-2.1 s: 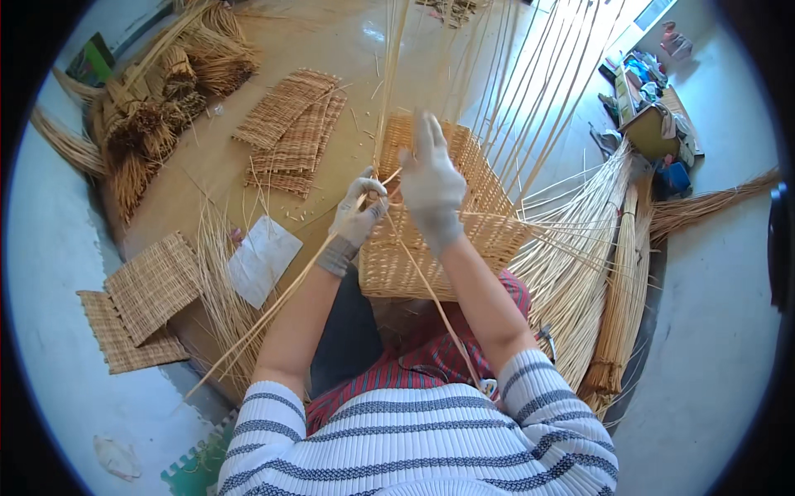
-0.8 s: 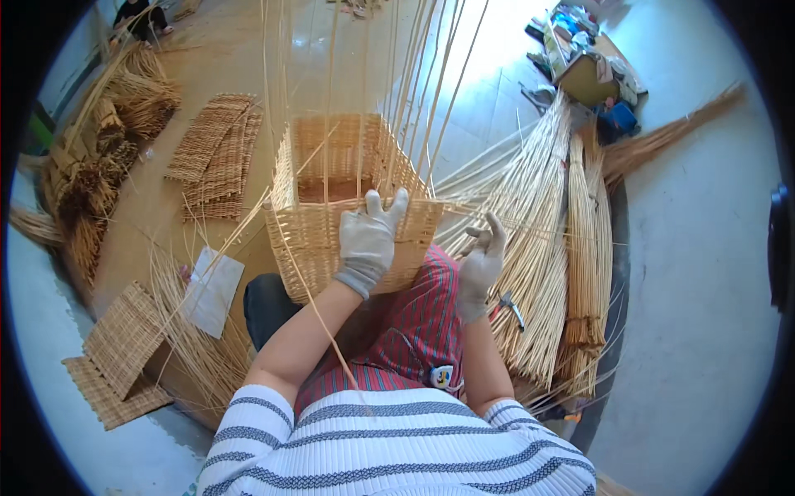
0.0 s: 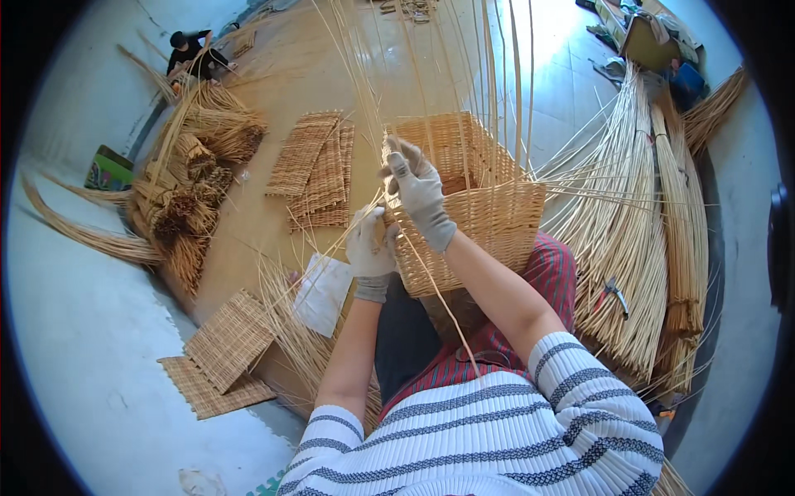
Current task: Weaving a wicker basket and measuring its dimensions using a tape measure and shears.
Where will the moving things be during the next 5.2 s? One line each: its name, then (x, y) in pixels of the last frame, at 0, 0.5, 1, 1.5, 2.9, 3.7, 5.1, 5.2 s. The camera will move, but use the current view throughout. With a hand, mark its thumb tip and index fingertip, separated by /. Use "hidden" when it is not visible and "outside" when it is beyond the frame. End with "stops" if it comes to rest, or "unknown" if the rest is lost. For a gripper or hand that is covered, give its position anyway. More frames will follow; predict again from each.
woven wicker basket: (462, 208) (454, 205) (450, 203) (449, 203) (450, 205) (427, 207) (431, 200) (433, 201)
left hand: (394, 227)/(380, 213) (396, 226)/(382, 216) (424, 233)/(421, 196) (467, 216)/(484, 186) (394, 205)/(382, 210) (407, 224)/(394, 211) (446, 223)/(438, 186) (444, 223)/(436, 187)
right hand: (394, 154)/(387, 144) (461, 179)/(446, 177) (482, 154)/(491, 120) (542, 196)/(541, 164) (484, 193)/(481, 182) (450, 239)/(440, 231) (499, 194)/(501, 160) (503, 206)/(503, 174)

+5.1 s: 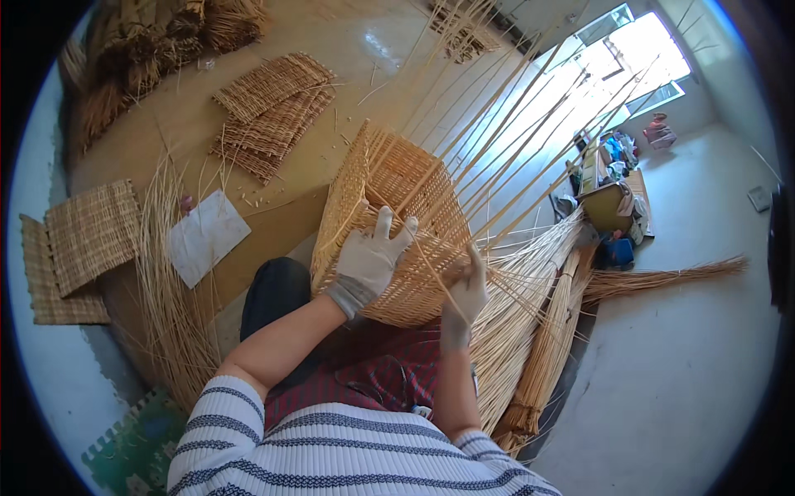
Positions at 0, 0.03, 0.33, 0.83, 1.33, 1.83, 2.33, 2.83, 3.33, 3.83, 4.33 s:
woven wicker basket: (397, 226) (398, 227) (418, 227) (401, 229) (411, 237) (416, 239) (411, 235) (419, 233) (409, 230) (408, 234) (422, 250)
left hand: (394, 253)/(412, 219) (394, 253)/(413, 219) (369, 218)/(368, 193) (374, 210)/(369, 205) (385, 212)/(363, 196) (386, 222)/(385, 187) (392, 227)/(386, 199) (368, 202)/(371, 192) (394, 193)/(393, 184) (414, 254)/(432, 221) (398, 269)/(418, 237)
right hand: (460, 261)/(481, 236) (455, 271)/(473, 247) (351, 249)/(342, 221) (447, 226)/(442, 216) (487, 299)/(501, 284) (392, 285)/(420, 246) (398, 258)/(415, 241) (353, 223)/(338, 202) (448, 248)/(450, 256) (475, 203)/(504, 190) (419, 285)/(444, 254)

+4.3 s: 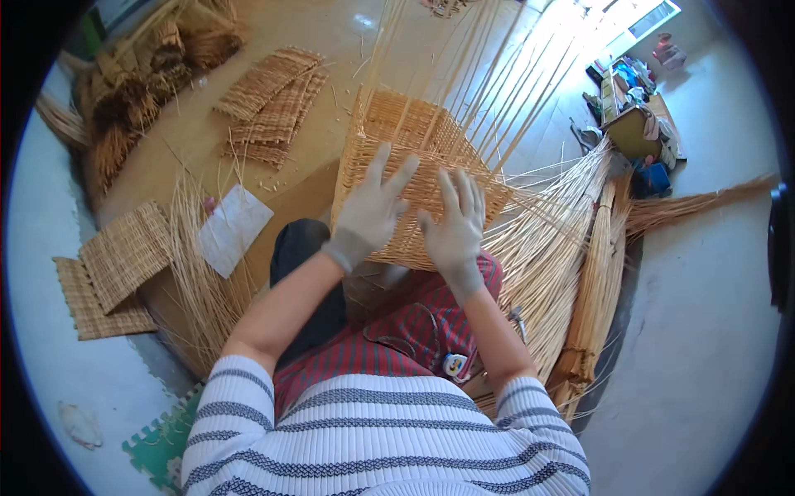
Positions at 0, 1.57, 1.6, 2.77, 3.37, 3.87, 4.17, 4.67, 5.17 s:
woven wicker basket: (416, 180) (414, 188) (414, 188) (414, 188) (414, 188) (414, 188) (414, 188) (418, 226) (410, 218)
blue and white tape measure: (455, 365) (416, 359) (417, 357) (409, 312) (383, 294) (375, 288) (372, 299) hidden hidden
red-handled pruning shears: (517, 320) (517, 320) (517, 320) (500, 315) (505, 319) (486, 325) (467, 324) (444, 284) (443, 184)
left hand: (401, 206)/(411, 170) (423, 372)/(421, 321) (424, 371)/(419, 317) (401, 278)/(403, 286) (362, 248)/(371, 260) (370, 246)/(374, 251) (369, 254)/(373, 261) (382, 198)/(383, 186) (382, 183)/(380, 178)
right hand: (425, 219)/(441, 181) (407, 358)/(412, 347) (405, 358)/(410, 346) (518, 300)/(529, 296) (508, 329)/(512, 328) (494, 337)/(487, 330) (454, 335)/(479, 313) (442, 316)/(459, 289) (473, 193)/(478, 168)

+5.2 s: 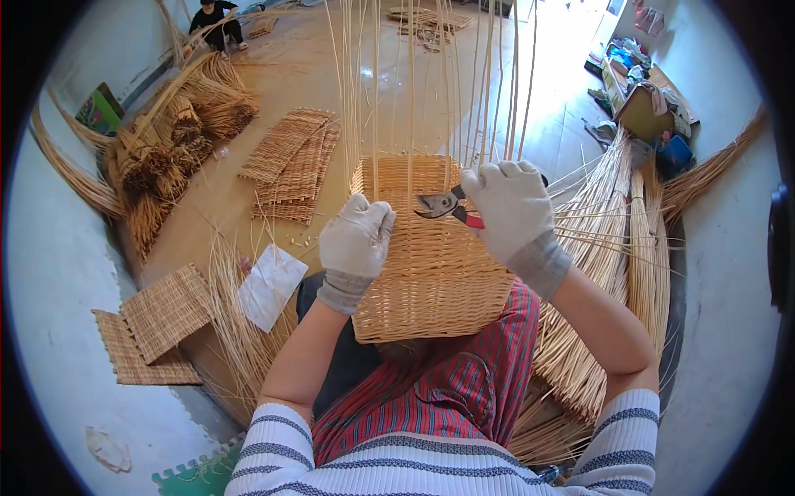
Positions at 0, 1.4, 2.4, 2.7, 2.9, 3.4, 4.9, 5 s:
woven wicker basket: (429, 248) (439, 248) (435, 243) (435, 242) (433, 242) (432, 240) (441, 236) (441, 236)
red-handled pruning shears: (452, 207) (442, 270) (463, 270) (465, 261) (471, 266) (498, 257) (489, 244) (494, 244)
short wicker piece: hidden hidden hidden hidden hidden hidden (473, 229) (488, 243)
left hand: (390, 216)/(386, 211) (411, 220)/(412, 212) (417, 204)/(413, 200) (439, 229)/(443, 209) (442, 220)/(442, 210) (440, 213)/(438, 204) (471, 259)/(473, 250) (482, 267)/(484, 254)
right hand: (478, 206)/(475, 179) (432, 291)/(437, 282) (449, 283)/(447, 282) (451, 274)/(453, 273) (456, 279)/(457, 280) (482, 271)/(481, 275) (485, 268)/(520, 237) (494, 263)/(520, 238)

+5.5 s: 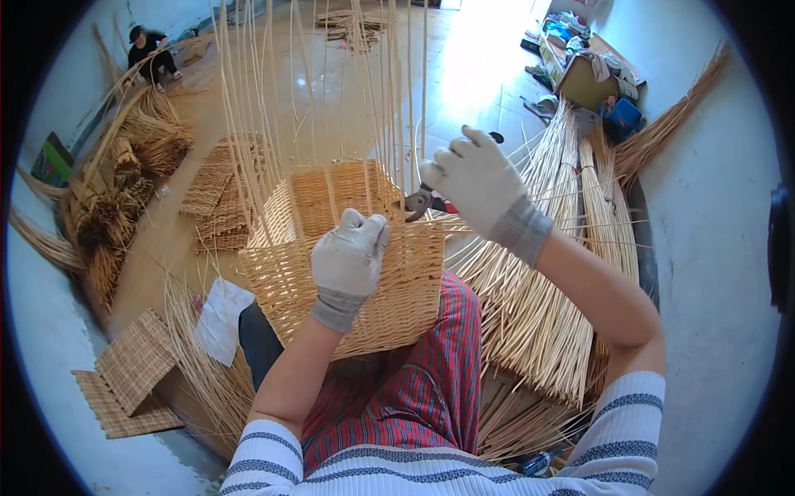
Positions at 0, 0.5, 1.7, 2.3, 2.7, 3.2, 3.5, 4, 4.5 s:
woven wicker basket: (345, 258) (345, 254) (334, 247) (334, 247) (333, 234) (332, 205) (334, 210) (339, 242) (343, 270)
blue and white tape measure: hidden hidden (374, 315) (406, 335) (408, 318) (393, 322) (393, 325) (420, 351) (453, 345)
red-handled pruning shears: (429, 201) (470, 200) (527, 321) stops
left hand: (387, 231)/(382, 224) (415, 222)/(409, 221) (377, 268)/(374, 247) (339, 306)/(338, 307) (336, 325)/(325, 282) (320, 283)/(320, 241) (323, 287)/(322, 246) (338, 322)/(334, 285) (349, 359)/(347, 330)
right hand: (453, 185)/(440, 177) (500, 183)/(489, 175) (424, 314)/(423, 282) (399, 345)/(402, 322) (397, 282)/(390, 311) (383, 293)/(382, 305) (384, 296)/(382, 311) (410, 331)/(403, 327) (427, 327)/(417, 324)

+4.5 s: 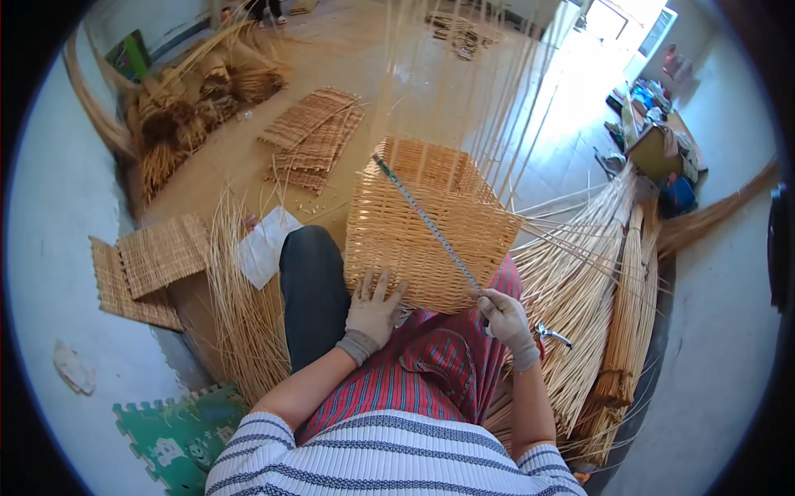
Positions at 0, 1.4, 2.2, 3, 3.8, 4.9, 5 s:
woven wicker basket: (426, 226) (448, 224) (404, 236) (411, 243) (394, 232) (413, 231) (411, 233)
blue and white tape measure: (489, 329) (475, 387) stops
left hand: (395, 310)/(405, 283) (445, 196)/(435, 172) (296, 256)/(291, 239) (451, 256)/(469, 232) (315, 238)/(315, 221) (391, 251)/(387, 211) (386, 252)/(384, 214)
right hand: (480, 298)/(470, 295) (432, 301)/(473, 270) (496, 247)/(500, 249) (481, 250)/(493, 228) (305, 268)/(296, 254) (415, 176)/(417, 153) (420, 173)/(429, 148)

